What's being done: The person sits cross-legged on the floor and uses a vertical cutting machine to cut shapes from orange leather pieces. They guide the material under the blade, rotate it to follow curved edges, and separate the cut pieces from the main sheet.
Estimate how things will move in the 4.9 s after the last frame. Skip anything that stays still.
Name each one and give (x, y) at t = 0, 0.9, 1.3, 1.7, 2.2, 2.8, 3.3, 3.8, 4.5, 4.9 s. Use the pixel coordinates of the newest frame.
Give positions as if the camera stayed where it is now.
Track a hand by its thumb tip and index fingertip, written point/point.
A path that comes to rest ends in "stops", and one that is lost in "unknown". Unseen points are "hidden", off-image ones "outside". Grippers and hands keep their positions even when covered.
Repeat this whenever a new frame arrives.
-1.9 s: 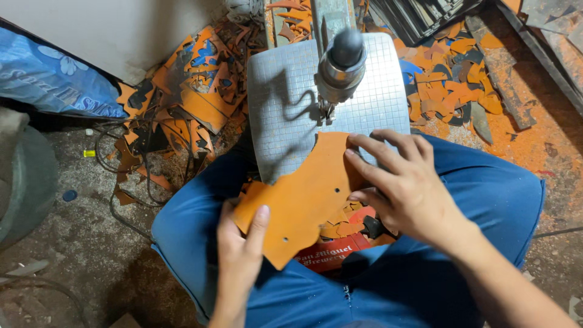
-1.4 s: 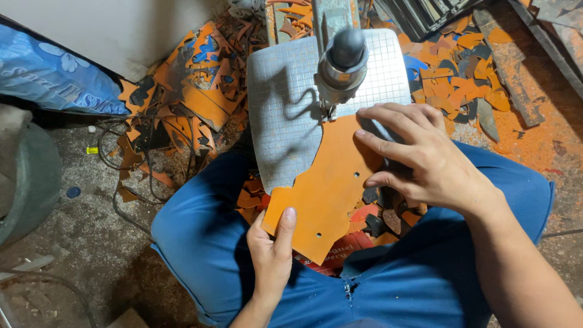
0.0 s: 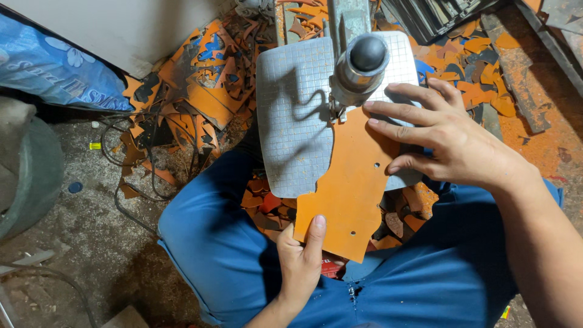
orange leather piece with two holes: (351, 184) (351, 183) (348, 184) (351, 182) (353, 179) (352, 178) (352, 177) (349, 176) (334, 175) (330, 172)
left hand: (319, 219)/(331, 227) (322, 218)/(335, 222) (319, 224)/(290, 208) (379, 232)/(364, 185) (378, 224)/(368, 188) (375, 219)/(368, 186) (373, 217)/(369, 185) (366, 215)/(363, 184) (335, 209)/(343, 186) (328, 206)/(339, 183)
right hand: (389, 172)/(369, 126) (390, 172)/(367, 125) (388, 172)/(365, 127) (388, 168)/(367, 126) (393, 165)/(370, 121) (393, 162)/(368, 119) (394, 162)/(368, 118) (393, 162)/(368, 118) (378, 169)/(367, 127) (374, 171)/(365, 127)

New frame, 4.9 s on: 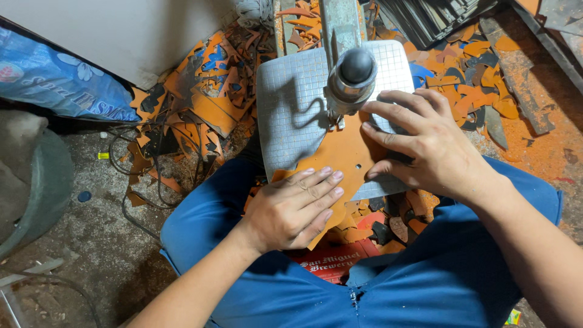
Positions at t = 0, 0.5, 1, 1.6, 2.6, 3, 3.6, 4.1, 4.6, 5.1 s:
orange leather piece with two holes: (329, 177) (324, 174) (319, 169) (316, 166) (310, 160) (307, 156) (303, 152) (303, 147) (301, 145) (301, 143)
left hand: (327, 210)/(338, 187) (321, 204)/(333, 185) (312, 200)/(325, 185) (307, 193)/(319, 180) (301, 182)/(311, 168) (296, 173)/(305, 163) (327, 189)/(304, 136) (325, 179)/(312, 134) (325, 176)/(311, 135) (323, 173)/(310, 133)
right hand: (373, 176)/(363, 132) (368, 176)/(361, 130) (362, 176)/(361, 131) (366, 169)/(357, 129) (360, 169)/(361, 128) (356, 167)/(358, 126) (352, 168)/(359, 128) (361, 162)/(359, 126) (359, 160)/(358, 125) (358, 160)/(358, 122)

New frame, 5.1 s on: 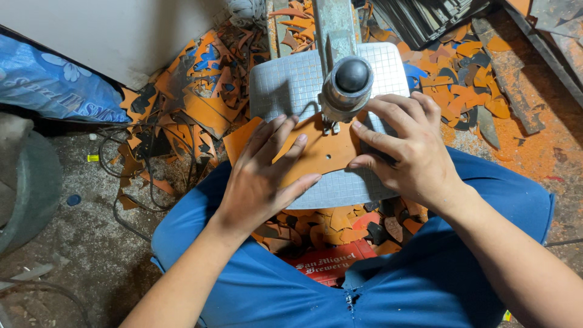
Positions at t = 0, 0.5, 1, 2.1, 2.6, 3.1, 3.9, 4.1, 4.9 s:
orange leather piece with two holes: (295, 149) (296, 146) (295, 144) (294, 139) (292, 136) (292, 133) (291, 129) (291, 129) (291, 123)
left hand: (318, 179)/(304, 139) (317, 177)/(304, 135) (317, 174)/(304, 133) (313, 169)/(300, 128) (311, 166)/(299, 125) (307, 164)/(300, 121) (306, 158)/(301, 119) (305, 158)/(300, 119) (303, 156)/(299, 114)
right hand: (353, 165)/(353, 127) (353, 163)/(353, 125) (353, 162)/(354, 124) (349, 160)/(354, 124) (347, 158)/(355, 125) (345, 158)/(356, 123) (344, 155)/(356, 122) (349, 154)/(355, 125) (347, 150)/(358, 122)

